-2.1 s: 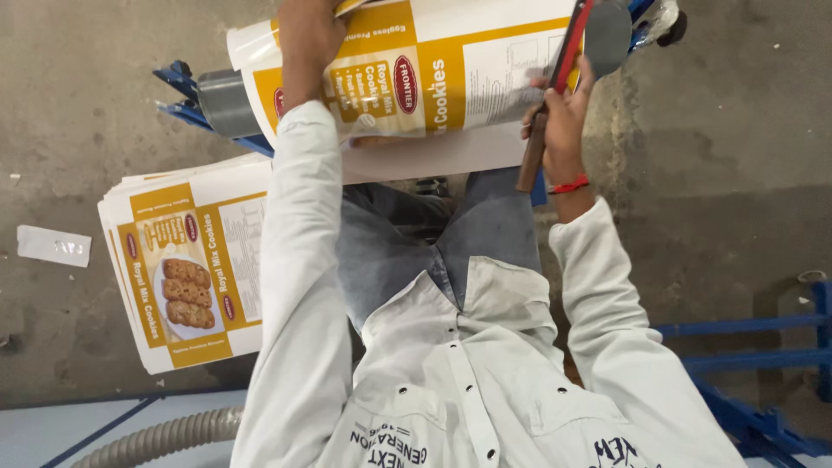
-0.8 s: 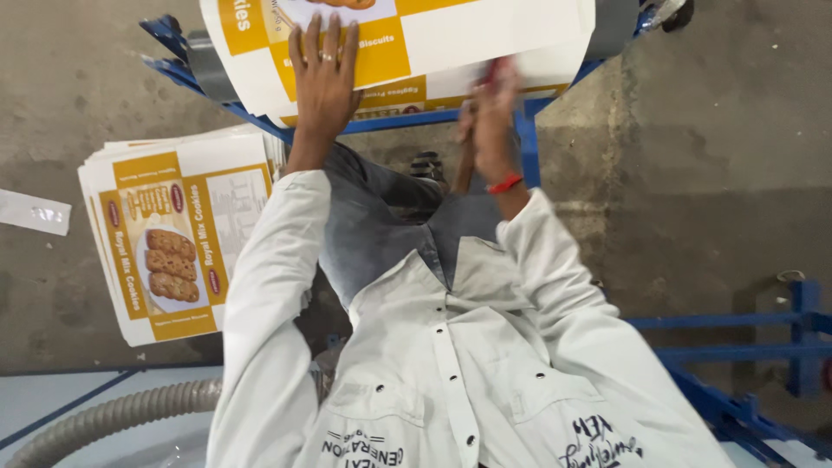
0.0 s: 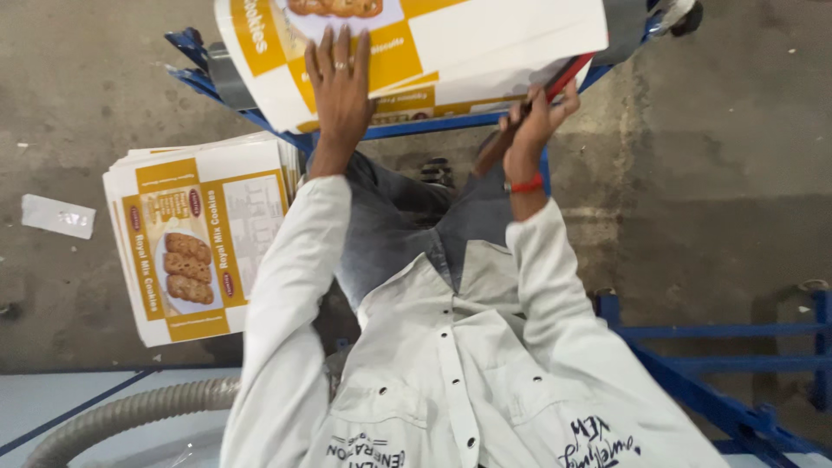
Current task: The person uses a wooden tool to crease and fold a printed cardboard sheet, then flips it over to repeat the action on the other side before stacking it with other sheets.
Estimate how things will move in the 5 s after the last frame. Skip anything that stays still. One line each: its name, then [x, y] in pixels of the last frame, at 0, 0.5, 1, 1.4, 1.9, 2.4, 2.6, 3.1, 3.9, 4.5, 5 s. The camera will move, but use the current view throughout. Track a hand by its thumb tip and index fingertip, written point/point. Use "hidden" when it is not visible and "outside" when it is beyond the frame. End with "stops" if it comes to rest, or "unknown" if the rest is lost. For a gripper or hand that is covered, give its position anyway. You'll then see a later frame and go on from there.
red blade tool with wooden handle: [530, 108] [470, 134] [469, 120] [553, 108] [511, 112] [547, 87] [572, 82] [524, 85] [495, 89] [463, 130] [519, 88]
bunch of printed cookie box sheets: [410, 32] [394, 43] [391, 23] [388, 5] [429, 21] [363, 2] [370, 6] [267, 26] [255, 37] [391, 32] [380, 21]
roll of printed sheets on grey core: [429, 99] [429, 99] [430, 87] [431, 76] [433, 85] [422, 68] [428, 68] [429, 61] [426, 64] [435, 88] [430, 79]
right hand: [540, 91]/[569, 76] [486, 112]/[509, 93] [471, 103]/[474, 71] [552, 95]/[552, 88] [519, 83]/[511, 95] [544, 75]/[539, 85] [565, 70]/[559, 80] [526, 75]/[521, 85] [497, 82]/[495, 90] [455, 100]/[452, 119] [524, 63]/[515, 76]

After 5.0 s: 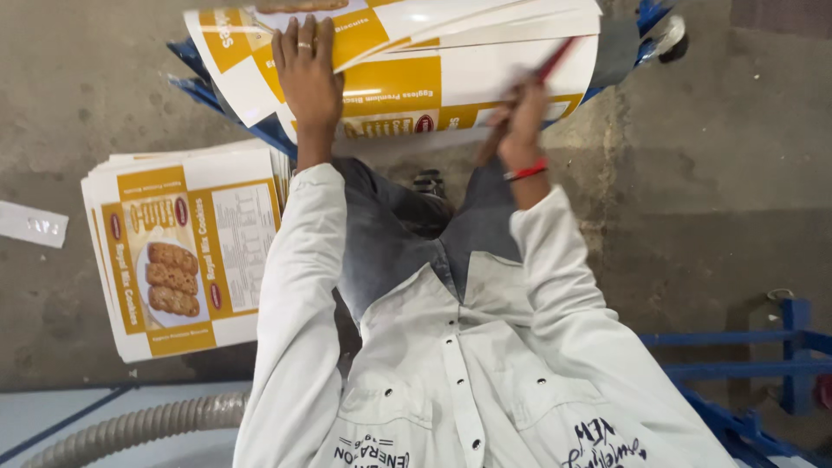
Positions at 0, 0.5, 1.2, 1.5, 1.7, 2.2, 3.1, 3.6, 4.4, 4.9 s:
red blade tool with wooden handle: [524, 99] [547, 71] [512, 94] [539, 108] [484, 147] [484, 336] stops
bunch of printed cookie box sheets: [383, 23] [326, 24] [242, 25] [381, 25] [397, 38] [384, 65] [412, 134] [434, 119] [418, 141] [326, 169]
roll of printed sheets on grey core: [435, 88] [435, 82] [435, 71] [450, 98] [456, 119] stops
right hand: [531, 73]/[521, 86] [543, 53]/[538, 62] [505, 81]/[503, 92] [537, 73]/[529, 89] [477, 108]/[475, 120] [520, 240]/[512, 229] [556, 228]/[556, 207] [566, 152]/[564, 132] [441, 277]/[433, 268] [489, 141]/[503, 120]

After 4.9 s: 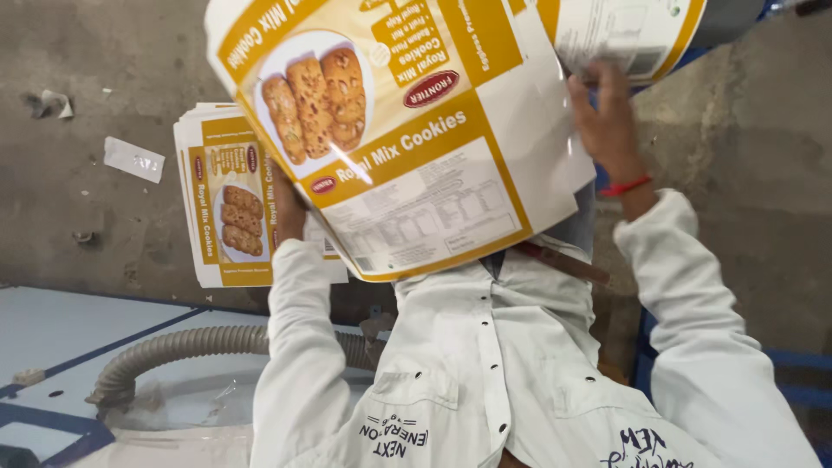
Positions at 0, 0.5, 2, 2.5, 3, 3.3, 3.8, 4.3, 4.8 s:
bunch of printed cookie box sheets: [397, 130] [415, 135] [539, 121] [557, 83] [518, 73] [510, 85] [497, 88] [416, 42] [174, 183]
left hand: [270, 158]/[289, 144] [265, 154]/[277, 140] [494, 229]/[487, 214] [489, 4]/outside outside [270, 62]/[254, 34] [322, 131]/[318, 106] [320, 186]/[313, 186] [246, 246]/[246, 251]
right hand: [567, 91]/[585, 71] [526, 84]/[522, 52] unknown

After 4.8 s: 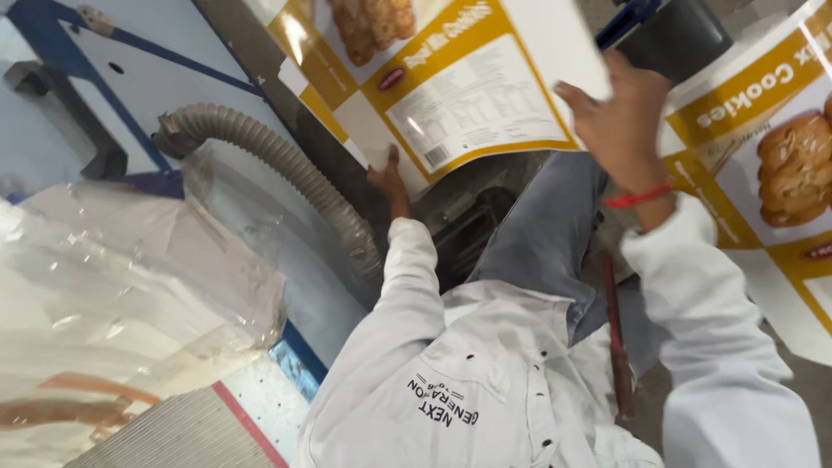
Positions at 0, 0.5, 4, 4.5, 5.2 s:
red blade tool with wooden handle: [616, 335] [616, 335] [829, 267] outside outside
bunch of printed cookie box sheets: [435, 52] [414, 76] [428, 84] stops
roll of printed sheets on grey core: [767, 169] [767, 169] [767, 169] outside outside
left hand: [394, 141]/[383, 141] [395, 157]/[385, 168] [822, 173]/outside [827, 103]/outside [802, 112]/outside
right hand: [555, 87]/[588, 72] [619, 226]/[624, 226] outside outside outside

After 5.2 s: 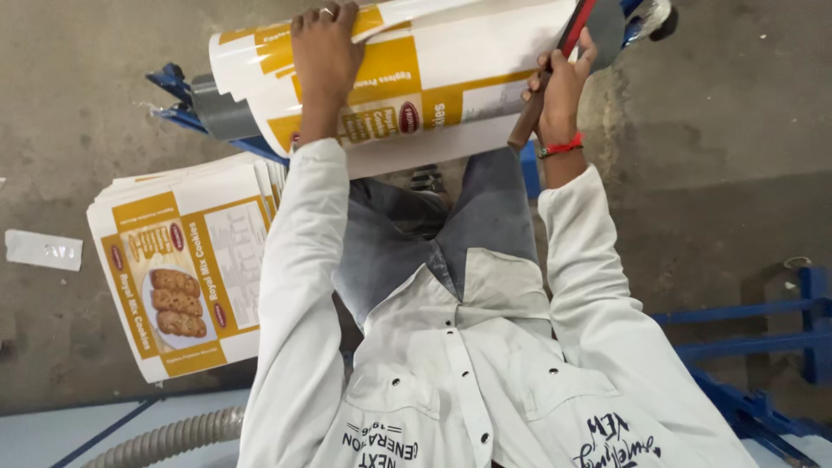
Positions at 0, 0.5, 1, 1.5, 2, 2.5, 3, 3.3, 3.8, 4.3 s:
red blade tool with wooden handle: [551, 70] [517, 76] [470, 116] [478, 98] [557, 66] [512, 137] [504, 267] [491, 249] stops
bunch of printed cookie box sheets: [383, 18] [274, 39] [387, 18] [393, 14] [374, 15] [386, 23] [382, 18] [386, 32] [407, 105] [433, 97]
roll of printed sheets on grey core: [419, 78] [405, 71] [402, 79] [408, 81] [408, 80] [399, 122] stops
left hand: [356, 43]/[350, 14] [337, 29]/[337, 13] [350, 55]/[340, 8] [366, 69]/[350, 20] [337, 53]/[334, 16] [359, 92]/[319, 26] [332, 51]/[326, 32] [339, 72]/[328, 41] [384, 221]/[382, 192] [269, 153]/[254, 169]
right hand: [554, 55]/[576, 32] [522, 62]/[545, 39] [464, 97]/[476, 64] [486, 72]/[505, 51] [548, 52]/[569, 33] [481, 97]/[468, 64] [469, 287]/[449, 273] [586, 136]/[559, 146] [582, 141]/[576, 129] [561, 167]/[560, 134]

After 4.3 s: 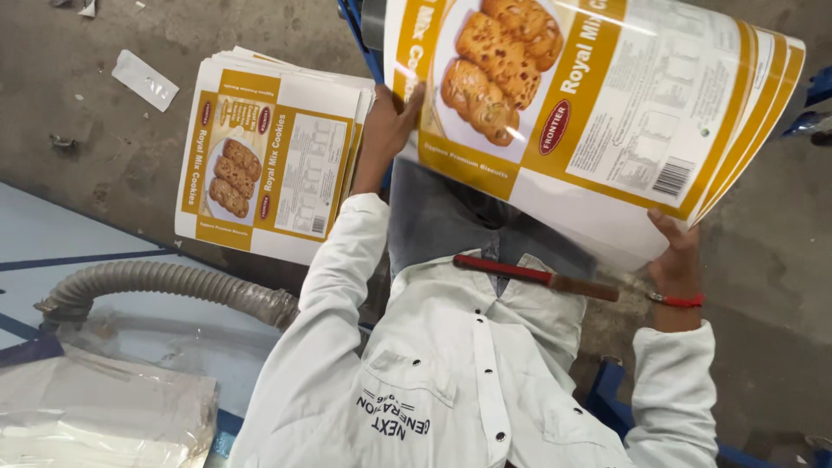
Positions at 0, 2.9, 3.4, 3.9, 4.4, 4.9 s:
bunch of printed cookie box sheets: [578, 104] [591, 142] [644, 135] [643, 99] [606, 85] [586, 66]
left hand: [413, 87]/[386, 97] [538, 212]/[534, 202] [612, 60]/[606, 27] outside [418, 69]/[417, 51] [421, 140]/[411, 126]

